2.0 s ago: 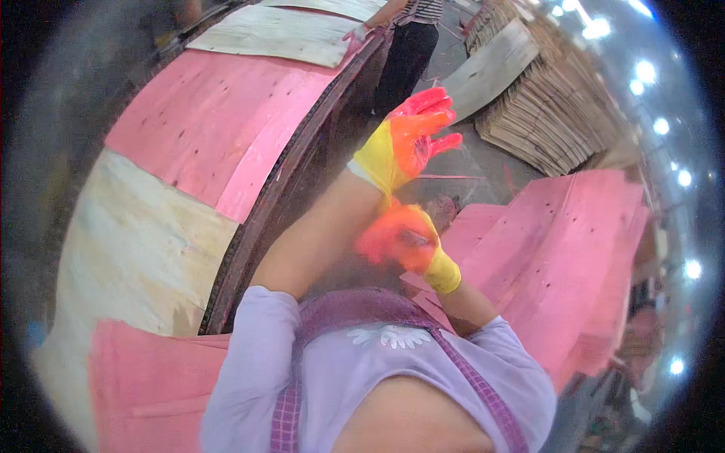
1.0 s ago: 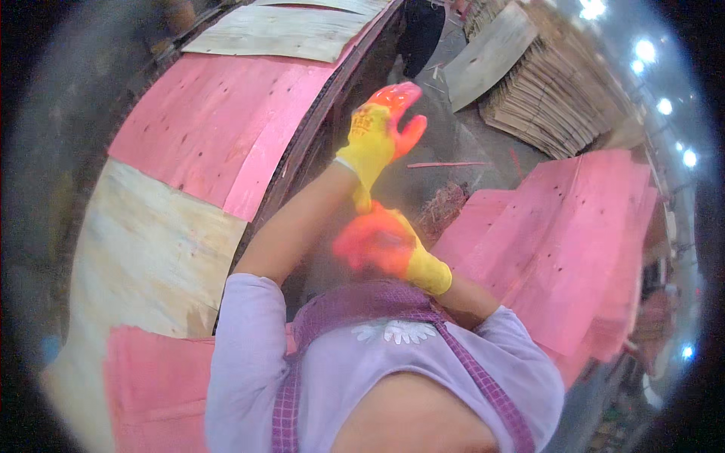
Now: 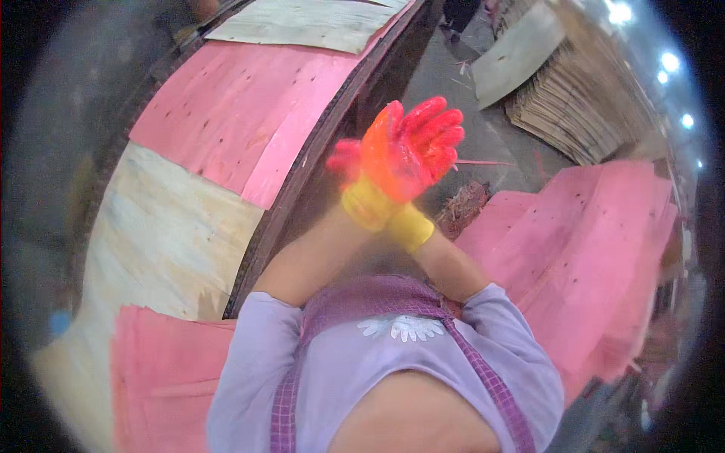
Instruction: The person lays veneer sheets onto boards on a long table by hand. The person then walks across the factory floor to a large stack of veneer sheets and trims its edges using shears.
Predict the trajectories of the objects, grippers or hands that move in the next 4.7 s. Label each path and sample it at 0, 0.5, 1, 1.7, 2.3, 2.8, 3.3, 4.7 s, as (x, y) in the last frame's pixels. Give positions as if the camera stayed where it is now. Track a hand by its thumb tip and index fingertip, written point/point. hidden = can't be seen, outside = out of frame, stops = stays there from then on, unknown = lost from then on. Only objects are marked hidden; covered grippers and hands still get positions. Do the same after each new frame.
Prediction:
small dark knife: (385, 188) (346, 177) (306, 193) (205, 264) (206, 254) stops
left hand: (384, 102)/(425, 94) (330, 148)/(315, 117) (311, 230)/(302, 213) (206, 266)/(195, 273) (340, 164)/(334, 131) (358, 151)/(366, 122) (363, 146)/(370, 131) (394, 123)/(410, 98)
right hand: (373, 156)/(355, 141) (353, 168)/(349, 151) (379, 179)/(356, 136) (363, 143)/(333, 144) (344, 109)/(323, 114) (367, 109)/(353, 105) (382, 100)/(363, 99) (463, 108)/(440, 80)

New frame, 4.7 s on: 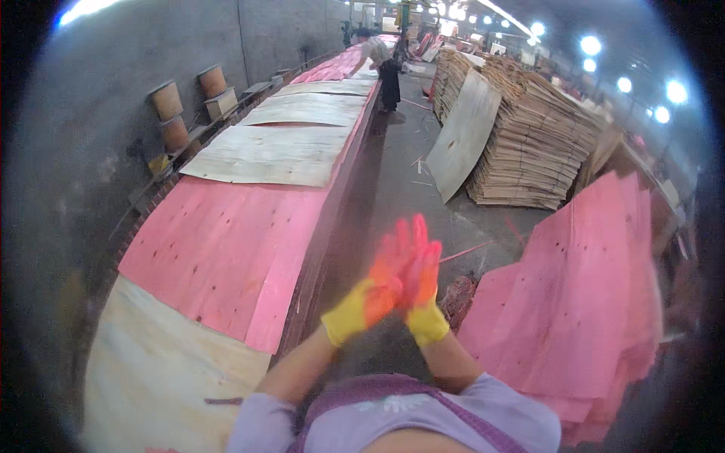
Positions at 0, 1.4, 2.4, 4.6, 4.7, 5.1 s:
small dark knife: (223, 401) (214, 368) hidden (447, 436) (444, 429) (465, 450)
pink veneer sheet: (566, 294) (566, 294) (566, 294) (480, 367) (474, 359) (471, 339)
left hand: (386, 279)/(394, 249) (254, 357)/(255, 358) outside/(247, 450) (459, 346)/(461, 350) (443, 349)/(448, 348) (477, 349)/(480, 348)
right hand: (442, 248)/(415, 223) (365, 397)/(369, 386) (316, 444)/(315, 435) (431, 435)/(442, 423) (429, 437)/(440, 423) (468, 451)/(478, 439)

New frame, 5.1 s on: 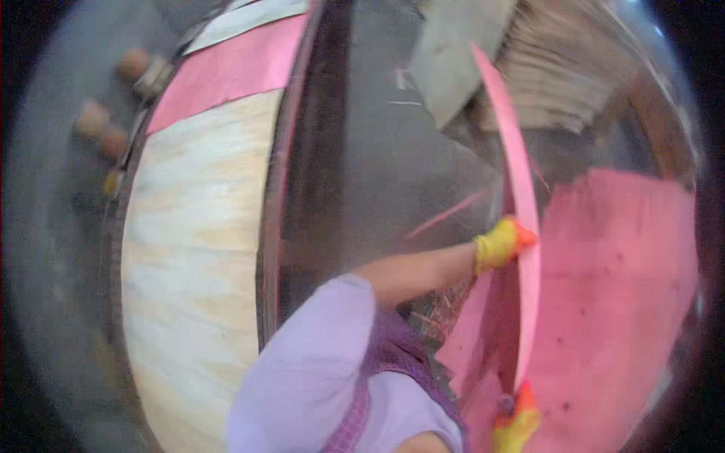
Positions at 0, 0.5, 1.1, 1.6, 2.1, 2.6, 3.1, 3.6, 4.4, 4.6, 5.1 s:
small dark knife: (506, 404) (485, 394) (242, 156) (244, 170) (194, 156) (209, 145) (233, 154) (236, 152) (238, 206) (262, 243) (289, 325)
pink veneer sheet: (519, 238) (70, 390) (104, 194) (158, 179) (152, 184) (149, 178) (157, 188) (154, 208) (158, 243) stops
left hand: (526, 254)/(531, 253) (274, 180)/(326, 175) (165, 228)/(162, 224) (210, 243)/(215, 241) (202, 311)/(204, 310) (198, 287)/(199, 286) (205, 285)/(206, 284) (210, 286)/(210, 285) (227, 315)/(226, 326) (272, 354)/(262, 364) (313, 437)/(314, 446)
right hand: (510, 406)/(524, 388) (490, 380)/(498, 351) (242, 164)/(231, 141) (225, 174)/(232, 171) (184, 156)/(189, 156) (201, 146)/(204, 145) (226, 152)/(225, 153) (226, 151)/(230, 150) (227, 208)/(222, 205) (251, 249)/(246, 247) (292, 337)/(290, 338)

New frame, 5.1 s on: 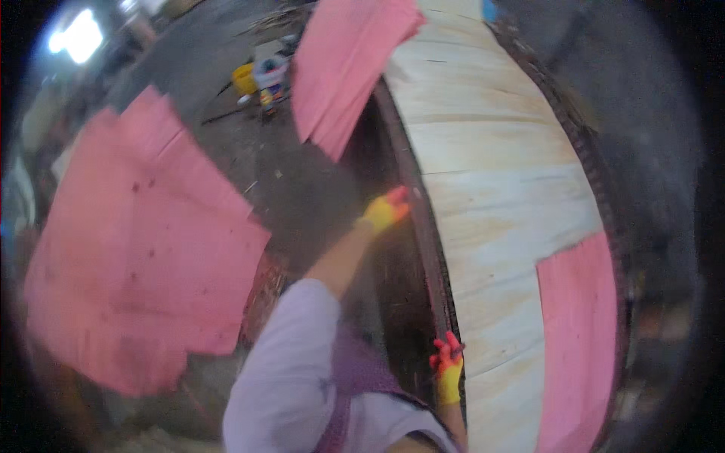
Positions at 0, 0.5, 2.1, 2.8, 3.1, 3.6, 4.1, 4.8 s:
small dark knife: (451, 353) (416, 332) (248, 364) (236, 343) (269, 297) (322, 200) (489, 136) (519, 172)
pink veneer sheet: (142, 249) (142, 249) (145, 241) (163, 241) (172, 203) (255, 146) (444, 33) (563, 146)
left hand: (405, 213)/(401, 194) (208, 356)/(200, 357) (176, 333)/(172, 328) (185, 320)/(197, 307) (183, 255)/(190, 245) (220, 90)/(222, 87) (580, 32)/(575, 21) (486, 127)/(484, 139)
right hand: (446, 345)/(448, 334) (398, 321)/(395, 311) (242, 372)/(243, 356) (238, 352)/(252, 317) (263, 310)/(271, 280) (325, 211)/(328, 184) (478, 131)/(498, 118) (532, 170)/(530, 174)

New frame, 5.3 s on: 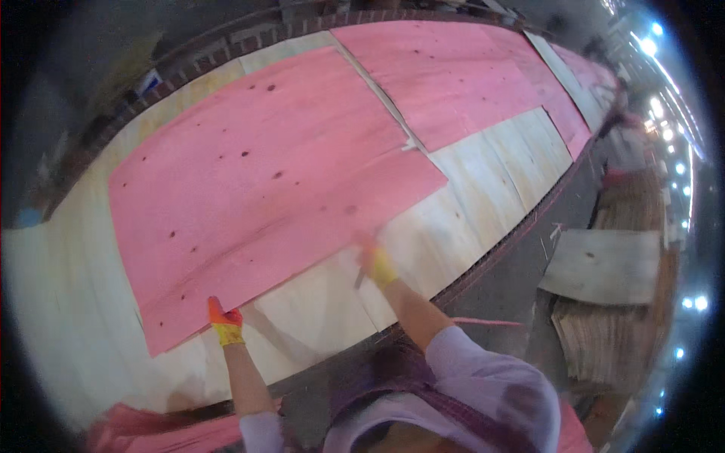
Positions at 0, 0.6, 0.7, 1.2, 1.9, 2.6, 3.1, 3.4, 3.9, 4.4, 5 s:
small dark knife: (366, 263) (348, 92) (365, 130) (358, 206) (354, 172) (363, 191) (359, 170) (367, 184) (361, 203) stops
pink veneer sheet: (266, 181) (234, 76) (251, 89) (281, 135) (286, 119) (288, 124) (279, 126) (279, 118) (277, 130) (286, 129) (284, 138)
left hand: (208, 300)/(212, 295) (91, 271)/(90, 262) (114, 267)/(114, 257) (206, 254)/(207, 251) (163, 253)/(163, 251) (196, 262)/(198, 260) (185, 257)/(186, 252) (191, 254)/(193, 249) (193, 259)/(195, 254) (188, 255)/(192, 252) (195, 256)/(194, 253)
right hand: (354, 244)/(354, 242) (327, 61)/(329, 70) (349, 103)/(351, 110) (354, 189)/(355, 189) (331, 154)/(336, 161) (356, 176)/(355, 182) (349, 156)/(351, 161) (357, 172)/(359, 170) (356, 187)/(354, 188) (349, 186)/(349, 189) (358, 182)/(357, 186)

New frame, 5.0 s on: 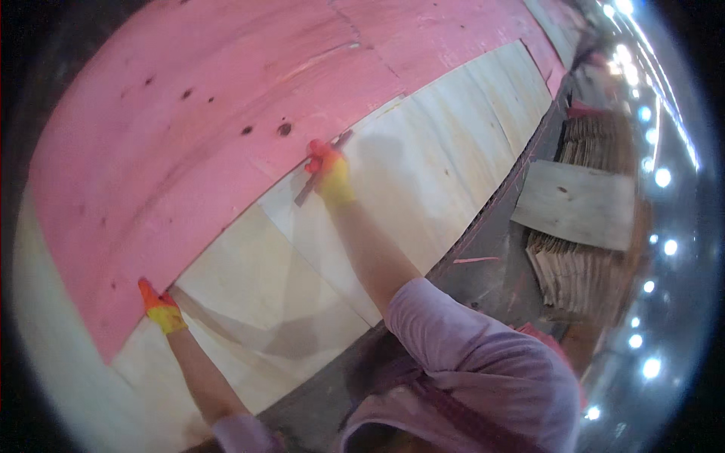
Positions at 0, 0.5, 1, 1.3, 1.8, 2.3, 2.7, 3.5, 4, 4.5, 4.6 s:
small dark knife: (323, 168) (321, 147) (416, 232) (472, 335) (484, 437) outside (492, 446) (501, 412) (547, 374) (573, 246) (571, 225)
pink veneer sheet: (198, 108) (184, 134) (513, 166) stops
pink veneer sheet: hidden hidden (482, 412) (482, 412) (482, 412) (484, 402) (486, 387) (512, 338) (562, 290) (538, 91) (517, 97)
left hand: (139, 285)/(139, 278) (152, 286)/(155, 275) (297, 312)/(283, 262) (261, 276)/(260, 236) (378, 230)/(370, 212) (489, 282)/(491, 272) (530, 369)/(525, 365) (537, 353)/(536, 353) (599, 304)/(599, 303) (598, 218)/(602, 212) (585, 220)/(586, 212)
right hand: (315, 142)/(314, 147) (314, 155)/(315, 153) (411, 238)/(406, 215) (471, 336)/(468, 325) (486, 432)/(480, 435) outside (486, 427)/(490, 427) (498, 415)/(505, 411) (545, 371)/(549, 373) (572, 247)/(577, 245) (569, 227)/(574, 224)

